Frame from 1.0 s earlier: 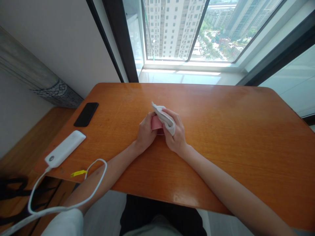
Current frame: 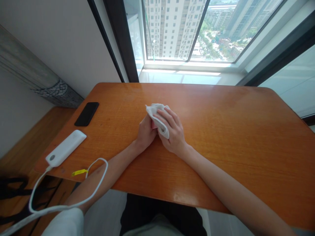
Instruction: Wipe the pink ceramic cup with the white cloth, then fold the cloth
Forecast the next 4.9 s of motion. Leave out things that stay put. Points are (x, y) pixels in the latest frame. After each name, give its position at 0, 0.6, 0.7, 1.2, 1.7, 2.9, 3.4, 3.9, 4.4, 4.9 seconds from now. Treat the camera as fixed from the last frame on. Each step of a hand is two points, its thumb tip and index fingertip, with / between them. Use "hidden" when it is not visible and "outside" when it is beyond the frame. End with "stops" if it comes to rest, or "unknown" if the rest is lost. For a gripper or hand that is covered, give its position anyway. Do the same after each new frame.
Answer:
pink ceramic cup: (155, 125) (159, 123) (161, 123) (162, 123) (162, 123) (158, 123) (160, 123) (162, 123) (154, 117) (158, 122)
white cloth: (157, 118) (168, 115) (172, 113) (173, 112) (173, 114) (166, 117) (169, 115) (174, 115) (171, 114) (169, 117)
left hand: (159, 122)/(159, 116) (159, 122)/(159, 115) (158, 123)/(159, 115) (160, 123)/(159, 115) (160, 123)/(159, 115) (159, 122)/(159, 116) (160, 122)/(159, 115) (160, 124)/(158, 115) (149, 113)/(148, 112) (160, 122)/(158, 114)
right hand: (158, 129)/(153, 115) (167, 122)/(160, 110) (172, 118)/(164, 107) (173, 116)/(163, 110) (173, 117)/(163, 108) (161, 124)/(158, 111) (165, 121)/(160, 109) (174, 113)/(165, 114) (163, 121)/(163, 105) (167, 123)/(166, 108)

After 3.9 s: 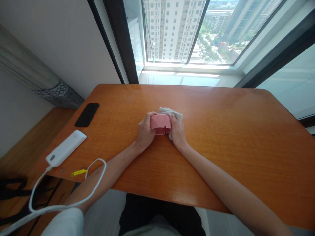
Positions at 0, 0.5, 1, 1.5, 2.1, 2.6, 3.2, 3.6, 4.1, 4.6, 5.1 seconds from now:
pink ceramic cup: (160, 124) (153, 118) (157, 123) (154, 124) (151, 126) stops
white cloth: (172, 115) (169, 115) (167, 118) (155, 121) (156, 120) (153, 120) (159, 117) (153, 119) (154, 118) (158, 117) (156, 118)
left hand: (158, 124)/(157, 116) (148, 114)/(147, 113) (159, 122)/(157, 115) (158, 123)/(155, 124) (157, 123)/(156, 121) stops
right hand: (173, 113)/(164, 114) (161, 121)/(161, 106) (166, 123)/(164, 109) (151, 137)/(149, 121) (155, 132)/(151, 117) (152, 134)/(148, 119) (158, 127)/(154, 113) (153, 131)/(149, 117) (152, 131)/(149, 116) (157, 127)/(153, 114) (156, 129)/(152, 115)

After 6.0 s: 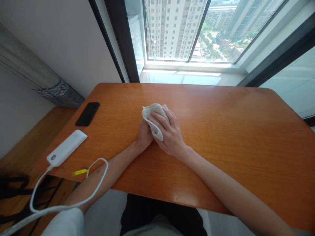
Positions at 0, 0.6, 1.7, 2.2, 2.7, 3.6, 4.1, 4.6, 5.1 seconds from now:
white cloth: (154, 119) (172, 116) (172, 116) (172, 117) (172, 116) (167, 119) (160, 120) (166, 119) (172, 118)
left hand: (158, 121)/(157, 120) (159, 123)/(157, 115) (160, 123)/(158, 115) (159, 123)/(158, 116) (159, 123)/(158, 115) (160, 125)/(161, 116) (164, 125)/(159, 121) (159, 123)/(157, 115) (160, 123)/(158, 115)
right hand: (154, 132)/(149, 118) (169, 117)/(162, 109) (171, 116)/(163, 108) (172, 116)/(164, 107) (170, 117)/(163, 108) (165, 123)/(164, 110) (161, 126)/(156, 114) unknown

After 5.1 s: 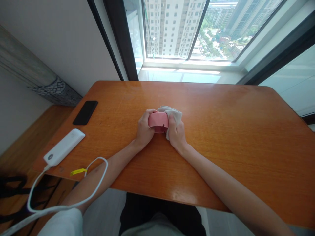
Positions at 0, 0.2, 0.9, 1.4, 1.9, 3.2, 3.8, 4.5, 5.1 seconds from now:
pink ceramic cup: (158, 121) (152, 123) (159, 122) (160, 122) (160, 122) hidden (159, 122) (155, 121) (145, 117)
white cloth: (172, 117) (159, 117) (171, 116) (172, 115) (172, 115) (156, 119) (173, 119) (164, 120) (155, 118)
left hand: (160, 122)/(158, 114) (158, 119)/(156, 117) (161, 121)/(159, 114) (162, 121)/(159, 114) (162, 121)/(159, 114) (160, 120)/(159, 117) (160, 123)/(157, 114) (158, 122)/(158, 113) (152, 112)/(152, 112)
right hand: (169, 117)/(161, 110) (154, 129)/(152, 112) (168, 117)/(161, 110) (170, 115)/(162, 111) (171, 115)/(162, 110) (153, 134)/(149, 119) (173, 112)/(164, 118) (163, 123)/(160, 108) (152, 130)/(151, 112)

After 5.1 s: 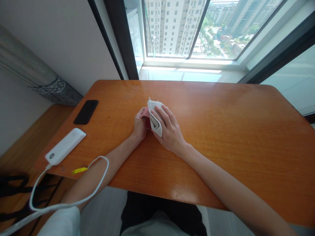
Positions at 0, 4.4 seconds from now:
white cloth: (156, 117) (159, 123)
left hand: (153, 111)/(153, 111) (158, 114)/(154, 121)
right hand: (153, 129)/(152, 111) (157, 141)/(155, 121)

